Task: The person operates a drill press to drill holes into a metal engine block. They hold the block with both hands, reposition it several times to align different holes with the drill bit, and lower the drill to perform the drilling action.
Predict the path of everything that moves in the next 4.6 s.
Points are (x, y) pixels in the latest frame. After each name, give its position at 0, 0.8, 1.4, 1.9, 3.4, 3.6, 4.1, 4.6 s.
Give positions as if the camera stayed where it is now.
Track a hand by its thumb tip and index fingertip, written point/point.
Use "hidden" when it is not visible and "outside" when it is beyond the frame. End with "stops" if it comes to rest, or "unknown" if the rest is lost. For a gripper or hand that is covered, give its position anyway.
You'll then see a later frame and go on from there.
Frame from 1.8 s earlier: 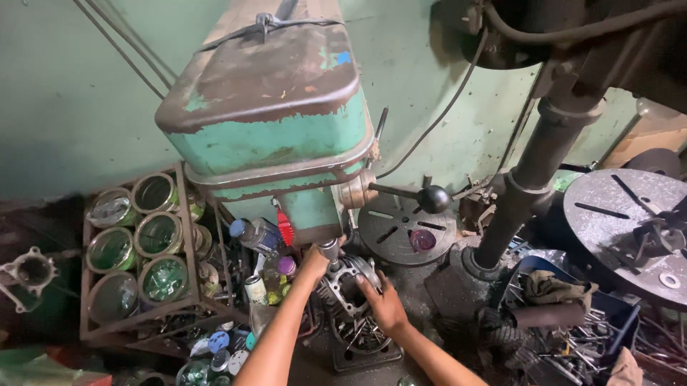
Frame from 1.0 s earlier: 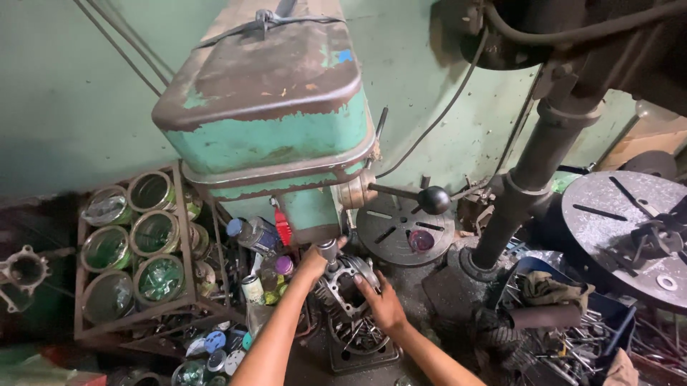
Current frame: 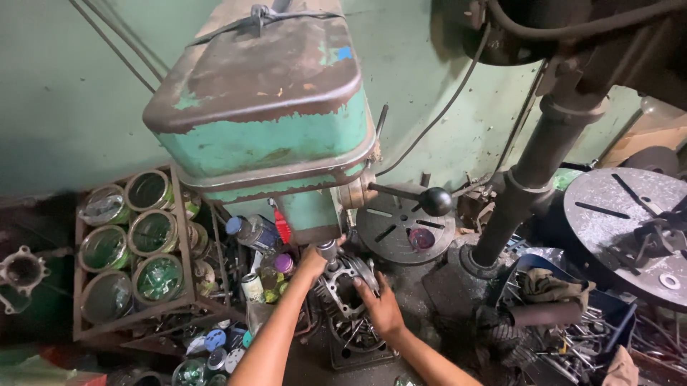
left hand: (344, 239)/(341, 247) (344, 240)/(341, 239) (340, 245)/(333, 242) (343, 244)/(338, 243) (342, 240)/(340, 241) (344, 240)/(340, 237) (332, 242)/(329, 242) (414, 299)/(411, 284)
right hand: (359, 282)/(377, 273) (358, 283)/(376, 273) (361, 279)/(376, 270) (360, 279)/(371, 269) (358, 278)/(369, 271) (358, 277)/(359, 270) (360, 281)/(371, 270) (357, 298)/(362, 276)

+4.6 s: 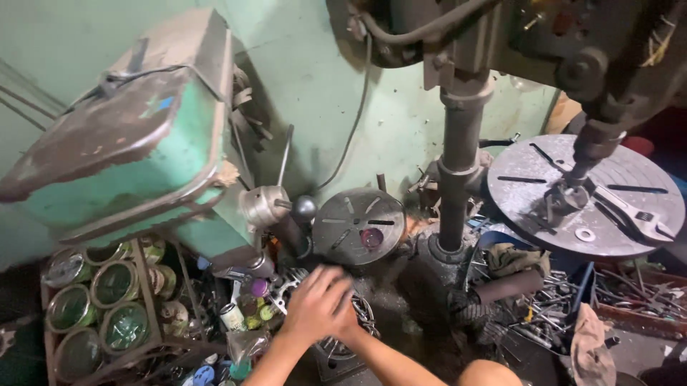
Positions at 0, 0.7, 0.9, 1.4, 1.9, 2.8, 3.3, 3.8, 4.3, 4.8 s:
finned metal engine block: (288, 291) (294, 296) (296, 294) (296, 292) (293, 294) (296, 295) (290, 297) (303, 292) (305, 293) (313, 288)
left hand: (348, 294)/(343, 281) (384, 248)/(366, 243) (383, 248)/(367, 243) (381, 247)/(368, 240) (367, 257)/(373, 241) (381, 247)/(369, 238) (346, 263)/(338, 254) (271, 297)/(291, 285) (266, 291)/(280, 290) (294, 251)/(298, 252)
right hand: (310, 303)/(316, 282) (304, 296)/(323, 296) (303, 296)/(319, 301) (303, 295)/(319, 300) (306, 295)/(319, 296) (304, 293)/(329, 288) (310, 286)/(326, 272) (309, 281)/(334, 270) stops

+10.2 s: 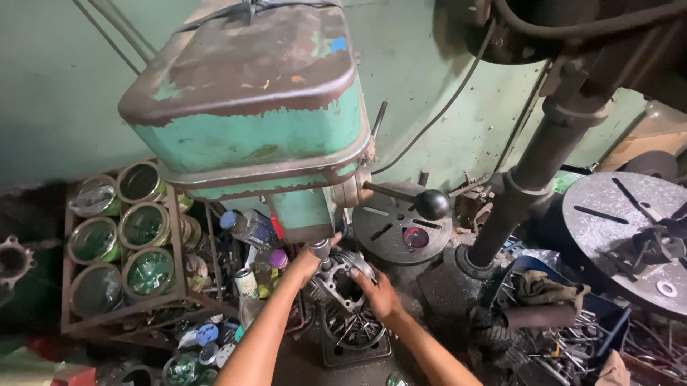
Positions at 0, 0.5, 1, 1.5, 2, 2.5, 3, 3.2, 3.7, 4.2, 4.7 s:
left hand: (335, 237)/(334, 235) (335, 239)/(333, 238) (328, 240)/(325, 236) (321, 245)/(316, 242) (316, 245)/(307, 233) (318, 247)/(309, 237) (316, 248)/(308, 236) (320, 242)/(311, 226) (336, 236)/(333, 239) (339, 236)/(330, 244) (296, 254)/(296, 256)
right hand: (354, 273)/(358, 264) (354, 273)/(360, 263) (352, 276)/(362, 266) (353, 276)/(365, 267) (353, 275)/(366, 266) (353, 274)/(359, 266) (352, 274)/(362, 265) (351, 277)/(364, 267) (350, 277)/(362, 267) (354, 278)/(370, 267) (354, 284)/(377, 276)

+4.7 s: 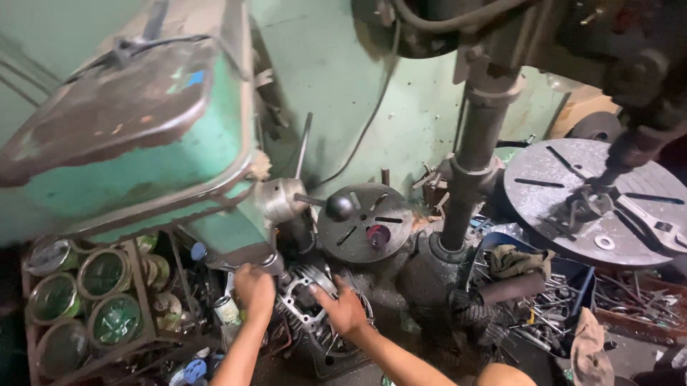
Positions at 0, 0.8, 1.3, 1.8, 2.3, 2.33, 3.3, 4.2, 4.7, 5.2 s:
left hand: (261, 269)/(262, 271) (392, 246)/(377, 235) (387, 245)/(376, 236) (384, 263)/(376, 250) (269, 302)/(289, 291) (270, 302)/(289, 290) (257, 264)/(280, 264) (301, 250)/(305, 250) stops
right hand: (313, 289)/(340, 276) (308, 301)/(324, 296) (306, 298)/(326, 292) (312, 295)/(327, 282) (313, 286)/(338, 274) stops

